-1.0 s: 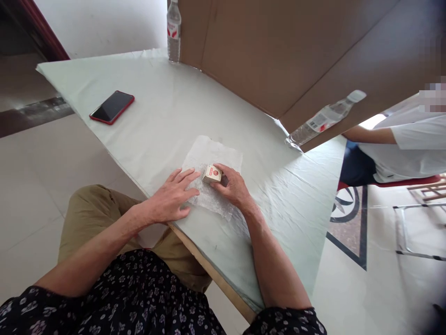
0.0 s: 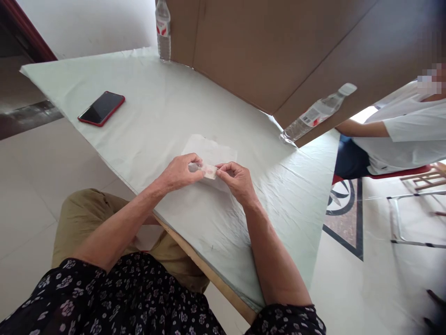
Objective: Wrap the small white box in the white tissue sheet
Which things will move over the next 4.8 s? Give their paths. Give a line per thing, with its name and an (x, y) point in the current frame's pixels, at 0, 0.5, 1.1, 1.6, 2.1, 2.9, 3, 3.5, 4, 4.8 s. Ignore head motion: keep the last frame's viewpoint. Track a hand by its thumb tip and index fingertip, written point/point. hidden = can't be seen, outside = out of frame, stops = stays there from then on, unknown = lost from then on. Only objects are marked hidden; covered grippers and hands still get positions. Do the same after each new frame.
small white box with red logo: (210, 172) (206, 176) (205, 177) (203, 178) hidden hidden hidden hidden hidden (208, 184)
white translucent tissue sheet: (208, 163) (208, 165) (206, 165) (207, 164) (205, 164) (205, 163) (207, 163) (210, 161) (213, 162) (216, 170)
left hand: (203, 172)/(201, 169) (203, 171)/(201, 173) (202, 171)/(200, 174) (200, 172)/(198, 172) (185, 168)/(184, 161) (185, 170)/(182, 169) (188, 169)/(184, 170) (197, 165)/(191, 166) (192, 175)/(204, 181) (202, 183)/(208, 182)
right hand: (217, 171)/(219, 175) (213, 173)/(217, 177) (214, 173)/(217, 177) (206, 181)/(201, 182) (200, 181)/(197, 178) (200, 180)/(198, 180) (201, 180)/(197, 180) (204, 180)/(197, 176) (210, 183)/(205, 187) (230, 186)/(239, 177)

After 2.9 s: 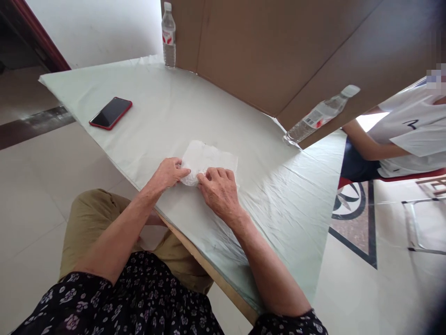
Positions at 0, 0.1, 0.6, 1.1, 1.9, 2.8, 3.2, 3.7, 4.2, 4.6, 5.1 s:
white translucent tissue sheet: (208, 165) (210, 164) (213, 163) (216, 164) (219, 171) (220, 169) (219, 167) (217, 166) stops
left hand: (189, 171)/(186, 170) (191, 170)/(188, 171) (200, 166)/(194, 167) (195, 175)/(207, 181) (205, 184)/(211, 183) (209, 185)/(211, 187) (210, 185)/(213, 186) (209, 184)/(214, 177) (210, 184)/(210, 180) (210, 184)/(211, 178) (211, 183)/(220, 174)
right hand: (203, 181)/(201, 181) (204, 181)/(201, 180) (207, 181)/(200, 176) (213, 184)/(208, 188) (233, 187)/(241, 178) (222, 179)/(235, 162) (219, 179)/(233, 161) (217, 184)/(221, 164) (222, 188)/(221, 164) (223, 172)/(224, 156) (219, 170)/(216, 156)

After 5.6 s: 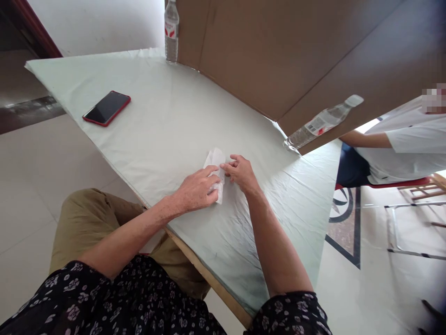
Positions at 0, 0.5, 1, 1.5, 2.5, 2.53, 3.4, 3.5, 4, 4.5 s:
small white box with red logo: hidden hidden hidden (211, 196) (212, 181) (212, 182) (211, 181) (210, 180) (210, 177) (213, 177)
white translucent tissue sheet: (216, 172) (216, 171) (217, 180) (212, 195) (213, 175) stops
left hand: (212, 189)/(218, 185) (213, 189)/(219, 183) (210, 187)/(210, 175) (207, 194)/(210, 189) (212, 174)/(217, 167) (211, 176)/(218, 168) (209, 175)/(214, 161) (209, 176)/(215, 161) (212, 170)/(213, 164) (211, 171)/(214, 168)
right hand: (220, 164)/(227, 156) (219, 159)/(220, 160) (222, 177)/(221, 178) (218, 201)/(213, 197) (215, 173)/(215, 170) (215, 174)/(214, 171) (218, 167)/(216, 170) (216, 165)/(216, 165) (216, 171)/(213, 172) (208, 186)/(220, 157)

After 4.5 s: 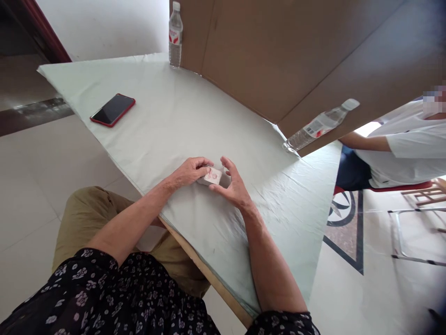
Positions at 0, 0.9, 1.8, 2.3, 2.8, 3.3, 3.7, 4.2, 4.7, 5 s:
left hand: (211, 170)/(214, 168) (201, 175)/(208, 152) (205, 179)/(209, 151) (201, 175)/(207, 149) (204, 175)/(209, 150) (202, 178)/(207, 151) (204, 178)/(209, 151) (202, 178)/(207, 152) (204, 178)/(211, 154) (205, 179)/(212, 154)
right hand: (208, 184)/(220, 157) (209, 184)/(221, 158) (210, 181)/(222, 159) (215, 178)/(223, 160) (207, 180)/(211, 165) (226, 172)/(226, 166) (210, 180)/(222, 158) (218, 174)/(221, 166) (216, 167)/(213, 169) (221, 162)/(217, 164)

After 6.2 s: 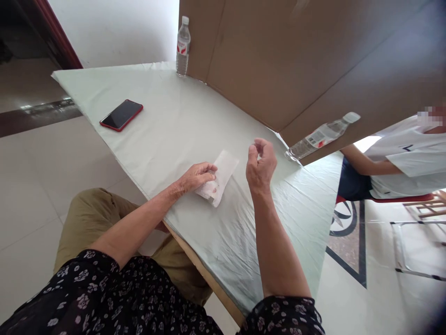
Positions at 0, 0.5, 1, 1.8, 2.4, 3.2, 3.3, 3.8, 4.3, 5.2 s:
small white box with red logo: (210, 188) (215, 190) (215, 190) (215, 190) (215, 190) (214, 187) (214, 186) (257, 200) stops
white translucent tissue sheet: (218, 178) (218, 177) (218, 177) (222, 175) (222, 178) (216, 192) (212, 187) stops
left hand: (215, 177)/(217, 171) (213, 170)/(219, 167) (214, 165)/(217, 166) (195, 164)/(195, 167) (207, 170)/(211, 165) (202, 194)/(207, 183) (202, 199)/(207, 182) (202, 200)/(205, 181) (202, 201)/(205, 178) (194, 199)/(199, 176)
right hand: (250, 147)/(248, 144) (228, 175)/(225, 180) (232, 170)/(230, 175) (241, 172)/(240, 175) (234, 173)/(232, 174) (217, 191)/(219, 177) (215, 192)/(216, 177) (256, 203)/(261, 192) (211, 203)/(216, 183) (210, 208)/(217, 186)

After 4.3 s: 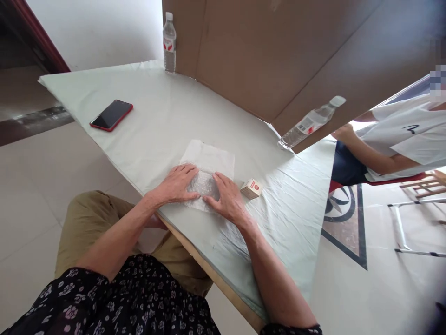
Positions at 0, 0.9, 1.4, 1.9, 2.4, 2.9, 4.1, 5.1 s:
small white box with red logo: (251, 190) (251, 190) (251, 187) (235, 177) (205, 173) stops
left hand: (196, 194)/(198, 172) (189, 193)/(192, 170) (189, 193)/(192, 169) (190, 192)/(192, 167) (190, 193)/(193, 167) (189, 194)/(194, 169) (190, 187)/(198, 164) (197, 188)/(199, 175)
right hand: (206, 195)/(210, 175) (204, 200)/(211, 178) (242, 185)/(252, 170) (228, 178)/(234, 167) (205, 182)/(207, 163) (206, 182)/(206, 166) (208, 183)/(207, 166) (211, 182)/(209, 185)

